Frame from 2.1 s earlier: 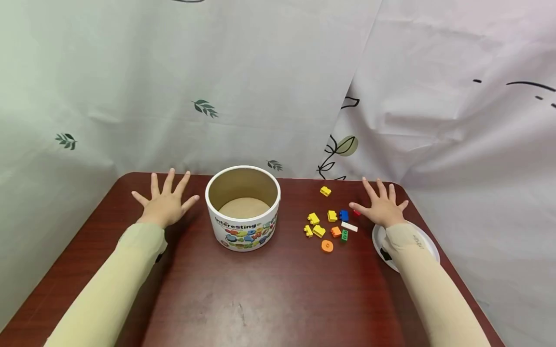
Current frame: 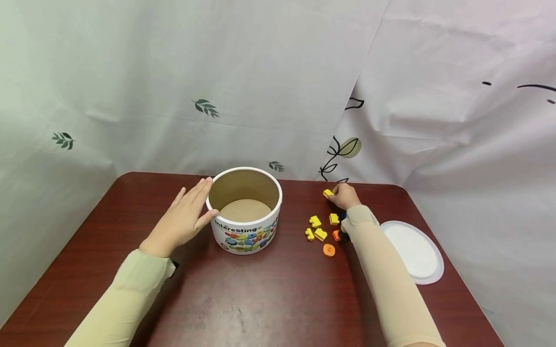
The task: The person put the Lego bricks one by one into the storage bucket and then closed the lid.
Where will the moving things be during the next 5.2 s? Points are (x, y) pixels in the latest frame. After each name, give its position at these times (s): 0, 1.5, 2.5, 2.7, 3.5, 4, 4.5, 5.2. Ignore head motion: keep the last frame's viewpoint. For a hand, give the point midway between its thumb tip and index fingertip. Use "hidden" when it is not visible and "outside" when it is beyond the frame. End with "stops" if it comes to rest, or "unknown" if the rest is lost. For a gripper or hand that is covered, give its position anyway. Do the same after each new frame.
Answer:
yellow Lego brick: (328, 194) (316, 184) (286, 180) (277, 180) (251, 196) (267, 210) stops
right hand: (329, 197) (316, 186) (284, 182) (277, 181) (250, 182) (263, 182) (302, 184) (344, 194)

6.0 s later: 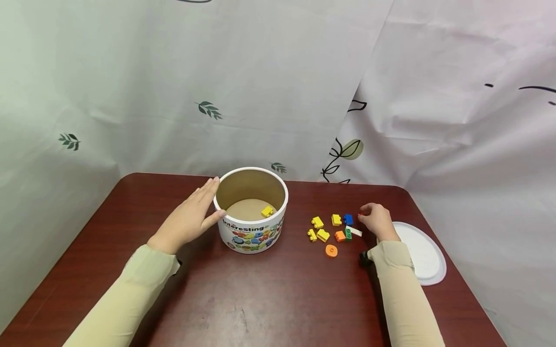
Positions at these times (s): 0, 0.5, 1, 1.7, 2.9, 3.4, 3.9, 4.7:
red Lego brick: (361, 215) (362, 215) (361, 215) (348, 200) (303, 180) (278, 179) (240, 215) (240, 215)
right hand: (359, 214) (359, 217) (359, 218) (346, 203) (301, 182) (274, 179) (270, 181) (320, 192)

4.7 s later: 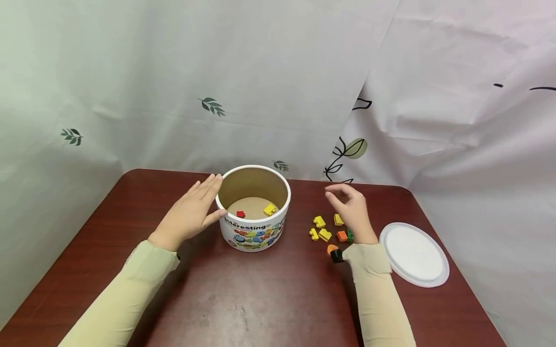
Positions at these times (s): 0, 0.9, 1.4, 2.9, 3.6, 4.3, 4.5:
blue Lego brick: hidden (350, 218) (350, 217) (332, 193) (313, 178) (282, 168) (276, 164)
right hand: (323, 192) (348, 216) (348, 220) (332, 192) (315, 176) (282, 166) (275, 162)

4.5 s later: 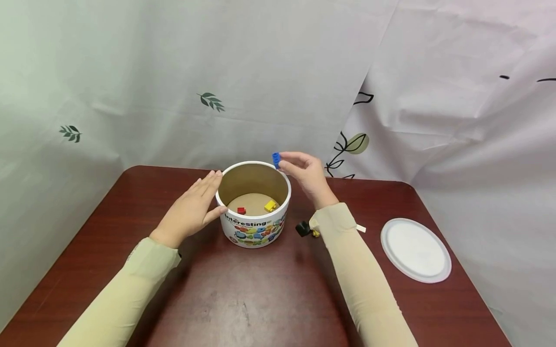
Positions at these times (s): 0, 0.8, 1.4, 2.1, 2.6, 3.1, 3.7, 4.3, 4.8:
blue Lego brick: (276, 160) (260, 167) (261, 205) stops
yellow Lego brick: (339, 216) (339, 216) (339, 216) (339, 216) (339, 216) (339, 216) (339, 216) (336, 213) (330, 205)
right hand: (275, 159) (254, 167) (255, 170) (299, 176) (325, 198) (339, 213) (339, 218) (335, 217) (328, 209)

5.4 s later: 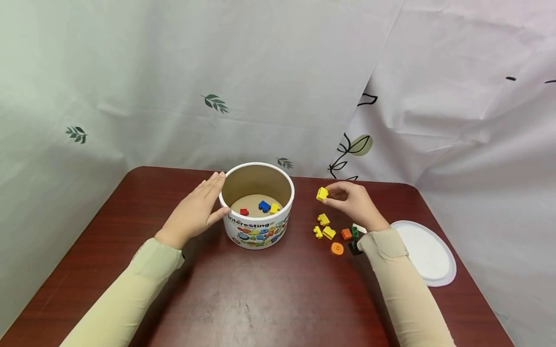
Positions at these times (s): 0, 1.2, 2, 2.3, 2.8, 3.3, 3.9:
yellow Lego brick: (322, 195) (297, 177) (277, 173) (269, 173) (253, 187) (256, 204) (256, 204)
right hand: (321, 198) (294, 181) (274, 174) (266, 174) (250, 176) (267, 170) (309, 193)

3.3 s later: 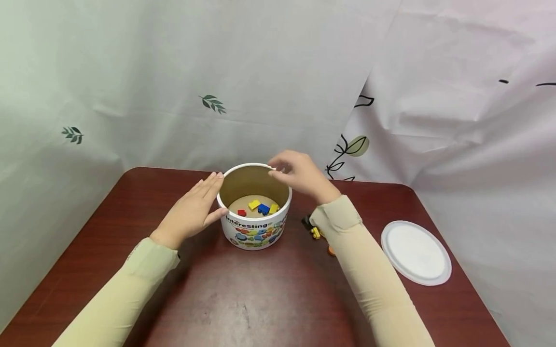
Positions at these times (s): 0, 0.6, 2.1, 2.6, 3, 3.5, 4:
yellow Lego brick: (320, 220) (320, 220) (319, 219) (320, 213) (317, 206) (315, 193) (311, 183)
right hand: (265, 171) (307, 194) (316, 221) (316, 217) (313, 209) (311, 196) (307, 185)

